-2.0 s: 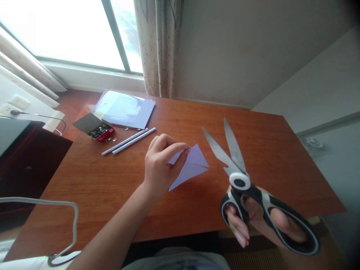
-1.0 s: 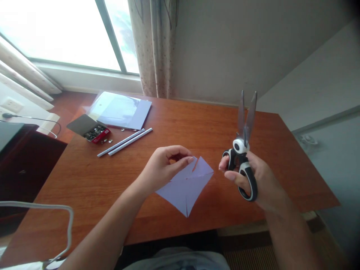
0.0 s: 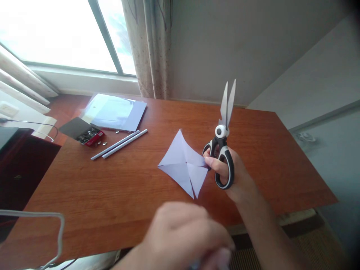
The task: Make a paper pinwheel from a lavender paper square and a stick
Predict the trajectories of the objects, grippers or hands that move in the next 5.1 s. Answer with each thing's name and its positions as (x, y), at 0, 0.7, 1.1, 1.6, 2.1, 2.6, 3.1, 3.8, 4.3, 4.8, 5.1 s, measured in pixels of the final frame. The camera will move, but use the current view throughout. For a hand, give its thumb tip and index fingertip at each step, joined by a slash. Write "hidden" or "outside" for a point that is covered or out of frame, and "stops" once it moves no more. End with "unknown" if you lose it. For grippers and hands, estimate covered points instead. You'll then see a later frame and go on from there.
black and white scissors: (222, 133) (226, 135) (213, 140) (209, 127) (227, 118) (224, 122) (219, 124) (210, 116) (216, 118) stops
lavender paper square: (185, 163) (171, 173) (197, 164) (190, 177) (191, 166) (191, 168) (195, 167) (196, 167) (192, 181) stops
left hand: (213, 222)/(222, 231) (206, 202)/(220, 204) (198, 160)/(206, 157) (197, 155)/(201, 158) (194, 148)/(194, 147) (195, 149)/(195, 148) (191, 145)/(196, 149) (196, 148)/(195, 151) (197, 145)/(196, 147) stops
right hand: (204, 159)/(209, 157) (204, 158)/(210, 157) (203, 168)/(208, 158) (201, 154)/(206, 144) (201, 144)/(206, 142) (198, 146)/(205, 140) (197, 147)/(205, 141) (195, 149)/(196, 140) (193, 146)/(196, 140) stops

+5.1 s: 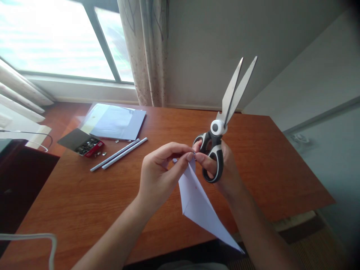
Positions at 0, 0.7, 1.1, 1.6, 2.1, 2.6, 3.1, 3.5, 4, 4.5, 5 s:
black and white scissors: (217, 128) (218, 129) (212, 136) (197, 161) (198, 160) (200, 161) (202, 159) (212, 147) (214, 135) (217, 136) (210, 140)
lavender paper square: (195, 191) (202, 189) (205, 189) (199, 197) (184, 201) (185, 203) (179, 205) (181, 202) (200, 185) (203, 183) (206, 186)
left hand: (196, 155)/(195, 156) (196, 157)/(194, 156) (192, 153)/(190, 154) (183, 149)/(180, 149) (191, 152)/(184, 155) (191, 153)/(186, 158) (189, 151)/(185, 159) (189, 154)/(187, 153) (193, 154)/(190, 150) (196, 158)/(195, 153) (195, 159)/(193, 158)
right hand: (193, 156)/(199, 149) (193, 155)/(201, 150) (196, 165)/(203, 157) (195, 182)/(201, 168) (198, 178)/(205, 163) (202, 175)/(210, 161) (203, 175)/(211, 161) (206, 170)/(210, 163) (192, 156)/(200, 149) (196, 157)/(202, 150) (195, 162)/(200, 154)

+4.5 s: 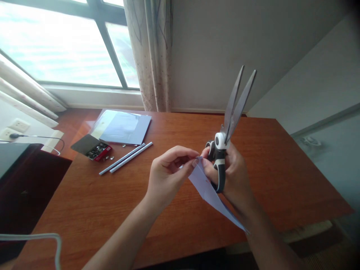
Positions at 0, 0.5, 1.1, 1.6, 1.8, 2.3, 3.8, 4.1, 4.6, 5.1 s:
black and white scissors: (221, 141) (214, 145) (214, 141) (222, 134) (227, 126) (240, 130) (242, 126) (244, 124) (254, 124) (250, 131)
lavender paper square: (208, 188) (211, 191) (207, 188) (207, 185) (209, 184) (205, 182) (208, 183) (208, 178) (204, 169) (194, 159)
left hand: (200, 163)/(199, 158) (200, 164)/(197, 163) (197, 158)/(194, 163) (187, 150)/(193, 165) (197, 160)/(196, 164) (197, 160)/(195, 163) (198, 168)/(189, 172) (197, 167)/(193, 159) (189, 152)/(186, 150) (181, 144)/(179, 146)
right hand: (200, 162)/(207, 155) (200, 167)/(204, 159) (199, 167)/(203, 161) (202, 161)/(207, 157) (209, 153)/(210, 154) (214, 157)/(219, 153) (222, 152)/(223, 149) (225, 149)/(226, 147) (230, 147)/(232, 144) (228, 151)/(230, 148)

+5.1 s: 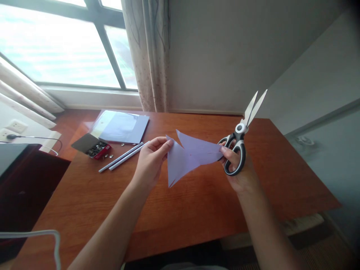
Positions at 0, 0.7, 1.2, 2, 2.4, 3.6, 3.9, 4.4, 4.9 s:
black and white scissors: (241, 129) (243, 134) (229, 128) (211, 139) (214, 136) (205, 134) (205, 136) (207, 134) (208, 133)
lavender paper square: (189, 156) (191, 167) (188, 176) (195, 180) (195, 181) (194, 180) (195, 180) (196, 179) (197, 175)
left hand: (177, 142)/(175, 143) (184, 147)/(183, 150) (189, 152)/(187, 153) (196, 159)/(195, 163) (196, 160)/(194, 163) (194, 160)/(194, 162) (193, 159)/(192, 160) (195, 161)/(194, 158) (195, 158)/(192, 160)
right hand: (221, 148)/(223, 146) (221, 149)/(228, 148) (208, 153)/(214, 149) (194, 157)/(199, 150) (196, 155)/(201, 151) (189, 162)/(200, 150) (190, 163)/(200, 152) (191, 161)/(199, 150) (192, 158)/(200, 152)

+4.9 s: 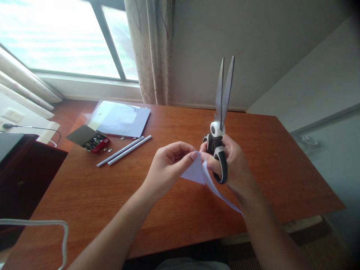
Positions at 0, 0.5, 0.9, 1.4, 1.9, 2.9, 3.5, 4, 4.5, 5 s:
lavender paper square: (203, 174) (202, 174) (201, 175) (203, 174) (200, 167) (201, 172) (203, 165) (199, 166) (201, 180) (201, 176)
left hand: (202, 155)/(198, 158) (202, 156)/(196, 159) (199, 156)/(195, 161) (199, 158)/(197, 160) (200, 156)/(197, 160) (198, 157)/(197, 161) (197, 159)/(199, 157) (194, 158)/(198, 157) (200, 160)/(199, 159) (197, 159)/(198, 162)

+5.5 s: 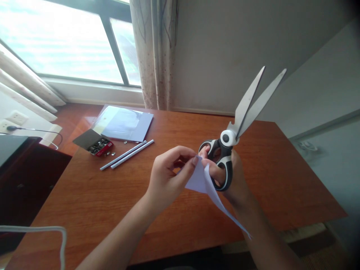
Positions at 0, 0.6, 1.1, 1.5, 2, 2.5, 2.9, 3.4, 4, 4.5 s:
black and white scissors: (228, 138) (222, 142) (217, 147) (216, 149) (216, 153) (218, 139) (209, 132) (213, 133) (198, 148) (199, 147)
lavender paper square: (203, 181) (201, 170) (201, 173) (200, 175) (200, 173) (201, 171) (200, 169) (201, 178) (200, 171) (203, 175)
right hand: (200, 161)/(205, 157) (201, 161)/(207, 154) (200, 165)/(208, 154) (200, 166)/(209, 155) (201, 170)/(209, 157) (199, 159)/(208, 152) (200, 158)/(200, 156) (197, 158)/(200, 156) (202, 164)/(201, 159) (206, 163)/(205, 154)

